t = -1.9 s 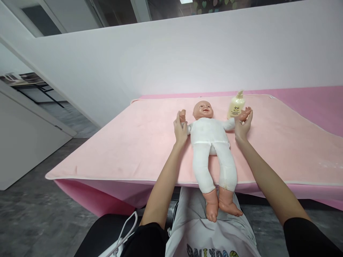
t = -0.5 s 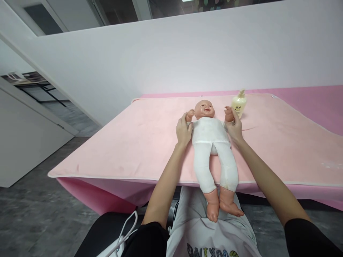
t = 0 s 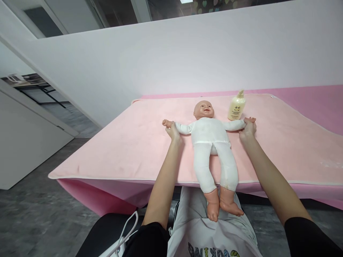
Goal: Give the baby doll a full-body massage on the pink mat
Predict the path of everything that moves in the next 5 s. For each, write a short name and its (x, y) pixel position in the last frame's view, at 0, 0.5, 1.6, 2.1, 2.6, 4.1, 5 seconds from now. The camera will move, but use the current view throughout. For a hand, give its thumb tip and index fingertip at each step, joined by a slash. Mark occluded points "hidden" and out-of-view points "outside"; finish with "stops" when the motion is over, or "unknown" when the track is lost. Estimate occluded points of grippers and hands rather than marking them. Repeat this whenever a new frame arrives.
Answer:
left hand: (173, 122)/(172, 123) (169, 120)/(164, 116) (192, 127)/(187, 114) (184, 123)/(175, 120) unknown
right hand: (244, 120)/(249, 117) (248, 119)/(258, 116) (221, 126)/(225, 110) (235, 119)/(242, 111) (243, 120)/(246, 116) (223, 127)/(218, 117) (233, 120)/(236, 115)

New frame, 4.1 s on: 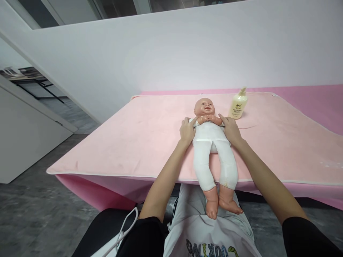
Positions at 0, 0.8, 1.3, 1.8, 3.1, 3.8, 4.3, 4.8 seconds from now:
right hand: (224, 125)/(219, 115) (233, 118)/(237, 113) (241, 120)/(234, 117) (230, 120)/(238, 114) (225, 124)/(219, 117) (227, 125)/(222, 115) (236, 119)/(250, 115) (237, 119)/(257, 114)

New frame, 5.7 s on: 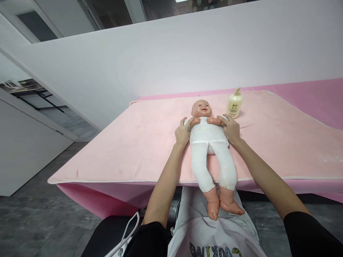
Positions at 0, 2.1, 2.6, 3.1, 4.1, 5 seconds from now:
left hand: (187, 128)/(192, 118) (184, 125)/(178, 113) (188, 129)/(195, 119) (189, 128)/(197, 119) unknown
right hand: (223, 122)/(217, 117) (226, 121)/(231, 106) (222, 125)/(214, 118) (223, 125)/(214, 119) (236, 118)/(236, 118) (222, 126)/(215, 119)

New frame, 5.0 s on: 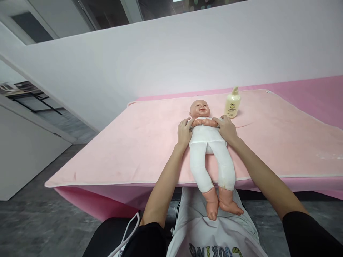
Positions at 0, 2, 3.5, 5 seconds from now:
right hand: (221, 125)/(213, 119) (221, 121)/(221, 113) (217, 122)/(218, 128) (218, 120)/(218, 116)

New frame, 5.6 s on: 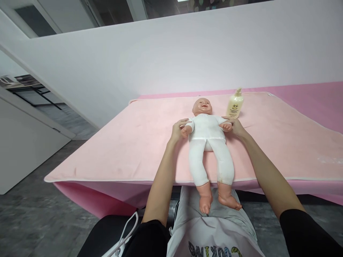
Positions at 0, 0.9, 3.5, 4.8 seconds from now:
left hand: (189, 130)/(192, 124) (185, 132)/(188, 126) (186, 122)/(182, 120) (190, 124)/(191, 122)
right hand: (221, 129)/(220, 125) (234, 134)/(222, 132) (220, 123)/(222, 116) (221, 124)/(217, 117)

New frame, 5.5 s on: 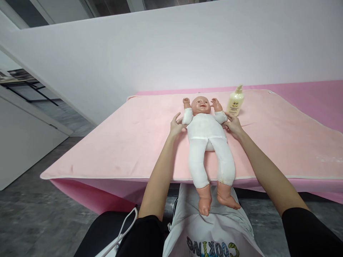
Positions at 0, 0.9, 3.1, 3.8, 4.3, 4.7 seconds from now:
left hand: (188, 125)/(181, 112) (187, 126)/(186, 121) (186, 119)/(185, 119) (188, 122)/(189, 122) (188, 122)/(187, 130) (189, 129)/(190, 127)
right hand: (222, 122)/(221, 113) (229, 124)/(225, 124) (221, 118)/(221, 119) (220, 118)/(221, 122) stops

